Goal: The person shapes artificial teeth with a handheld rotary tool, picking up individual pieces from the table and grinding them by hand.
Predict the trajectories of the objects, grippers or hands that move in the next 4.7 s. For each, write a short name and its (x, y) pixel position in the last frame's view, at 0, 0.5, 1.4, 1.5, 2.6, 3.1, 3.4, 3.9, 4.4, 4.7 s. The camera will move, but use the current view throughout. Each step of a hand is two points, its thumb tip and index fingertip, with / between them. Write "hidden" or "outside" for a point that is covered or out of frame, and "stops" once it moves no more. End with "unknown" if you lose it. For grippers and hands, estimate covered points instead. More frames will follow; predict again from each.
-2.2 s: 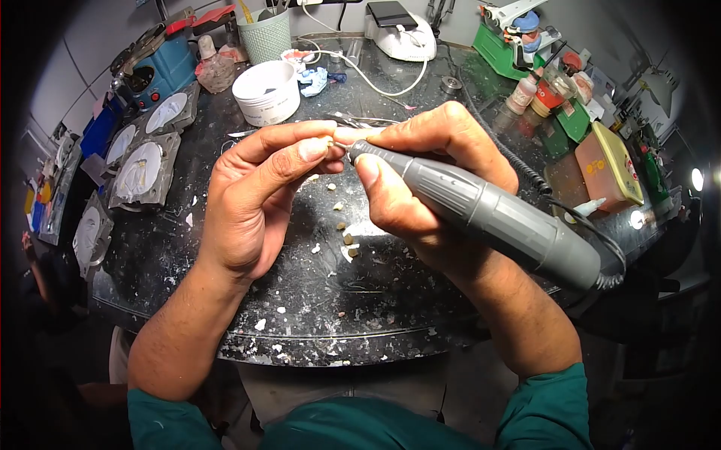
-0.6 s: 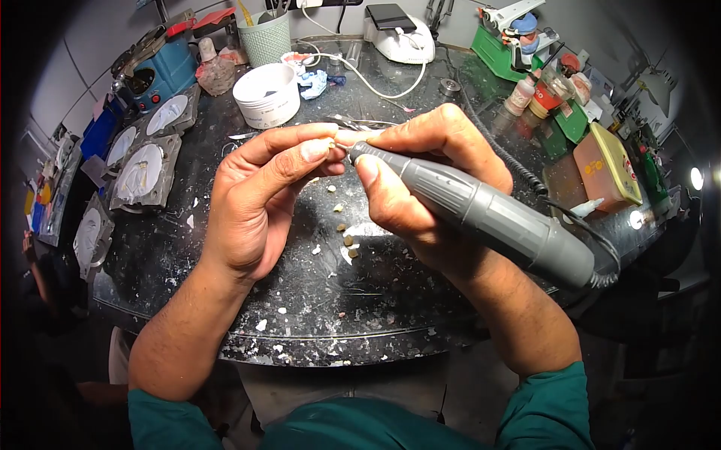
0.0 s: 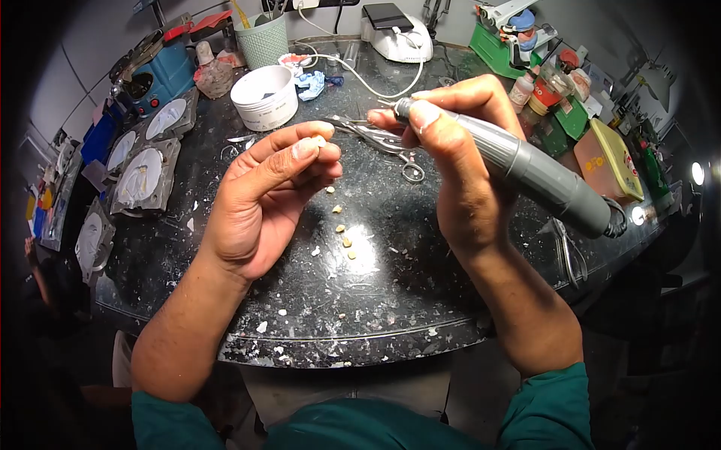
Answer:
gray handheld rotary tool: (509, 163) (511, 155) (505, 153) (498, 154) (475, 190) (473, 210) stops
small ivory artificial tooth: (320, 142) (329, 182) (329, 184) (329, 184) (329, 184) (329, 184) hidden hidden hidden hidden
small ivory artificial tooth: hidden hidden (318, 176) (321, 148) (322, 134) (317, 130) (320, 140) (318, 142) stops
left hand: (298, 148)/(324, 130) (320, 183)/(319, 171) (309, 181)/(310, 163) (312, 161)/(311, 144) (300, 144)/(326, 119) (289, 136)/(316, 117) (289, 144)/(311, 119) (289, 151)/(307, 122) (291, 154)/(307, 128) (286, 158)/(306, 129)
right hand: (425, 109)/(426, 109) (425, 104)/(419, 105) (412, 111)/(410, 106) (403, 116)/(403, 108) (388, 156)/(394, 122) (369, 163)/(394, 127) (370, 170)/(386, 139) (366, 173)/(383, 142) stops

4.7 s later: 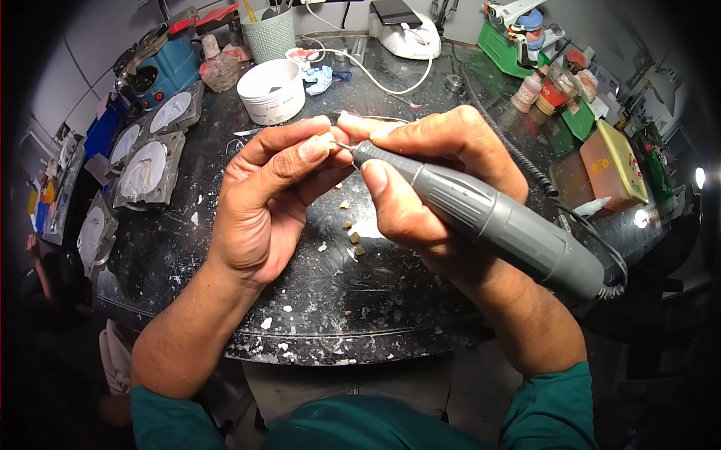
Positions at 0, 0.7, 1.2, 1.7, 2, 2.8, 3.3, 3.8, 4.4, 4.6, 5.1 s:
right hand: (377, 164)/(393, 140) (374, 171)/(391, 145) (373, 173)/(390, 146) (374, 173)/(395, 147) (361, 176)/(389, 148) (364, 180)/(389, 149) (367, 174)/(394, 150) (372, 169)/(392, 145) (375, 170)/(392, 143) stops

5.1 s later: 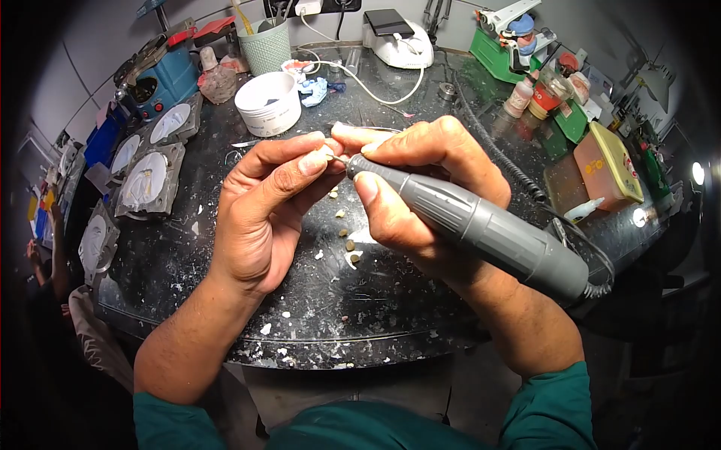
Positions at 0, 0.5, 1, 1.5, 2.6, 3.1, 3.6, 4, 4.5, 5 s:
gray handheld rotary tool: (470, 219) (493, 183) (492, 170) (482, 172) (476, 194) (473, 201) (463, 203) (477, 209) (477, 222) (476, 225)
small ivory artificial tooth: (327, 153) (324, 145) (326, 179) (319, 181) (319, 181) hidden hidden hidden hidden hidden
small ivory artificial tooth: hidden hidden hidden (312, 171) (323, 141) (331, 149) (336, 157) (320, 146) (326, 154) (325, 157)
left hand: (301, 164)/(313, 137) (302, 154)/(316, 141) (321, 180)/(315, 171) (307, 167)/(302, 170) (291, 145)/(308, 122) (310, 150)/(336, 142) (314, 160)/(332, 138) (291, 155)/(314, 129) (298, 163)/(318, 135) (297, 168)/(314, 142)
right hand: (370, 179)/(384, 157) (403, 143)/(411, 123) (392, 134)/(407, 119) (388, 139)/(397, 121) (390, 157)/(393, 130) (377, 168)/(388, 132) (363, 171)/(379, 143) (373, 171)/(390, 138) (365, 183)/(386, 158) (371, 185)/(387, 158)

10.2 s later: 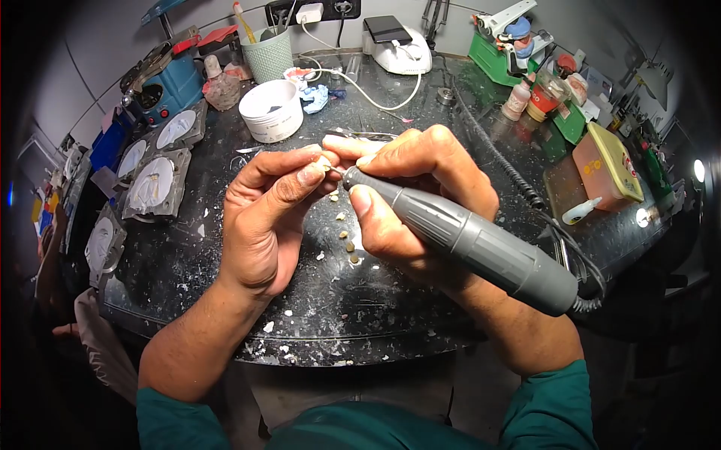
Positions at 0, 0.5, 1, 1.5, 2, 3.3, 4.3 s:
gray handheld rotary tool: (464, 235) (472, 220) (491, 173) (481, 174) (478, 172) (466, 209) (465, 224)
small ivory artificial tooth: (324, 164) (320, 160) (306, 148) (304, 189) (305, 190) hidden hidden
small ivory artificial tooth: hidden hidden (293, 199) (292, 197) (292, 196) (324, 158) (316, 160)
left hand: (303, 177)/(311, 154) (297, 169)/(308, 147) (298, 149)/(298, 147) (300, 181)/(295, 175) (285, 200)/(281, 185) (306, 166)/(328, 143) (294, 166)/(315, 141)
right hand: (362, 190)/(378, 169) (374, 176)/(390, 151) (407, 130)/(410, 121) (393, 139)/(398, 128) (386, 142)/(391, 129) (372, 175)/(387, 139) (371, 188)/(387, 158)

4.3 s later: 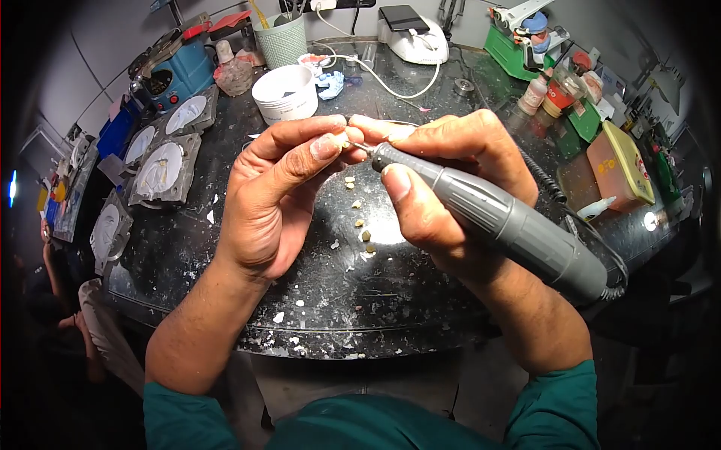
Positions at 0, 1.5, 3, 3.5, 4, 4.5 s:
right hand: (396, 174)/(416, 142) (389, 170)/(403, 148) (385, 178)/(405, 153) (377, 180)/(404, 152) (387, 176)/(403, 151) (393, 176)/(410, 148)

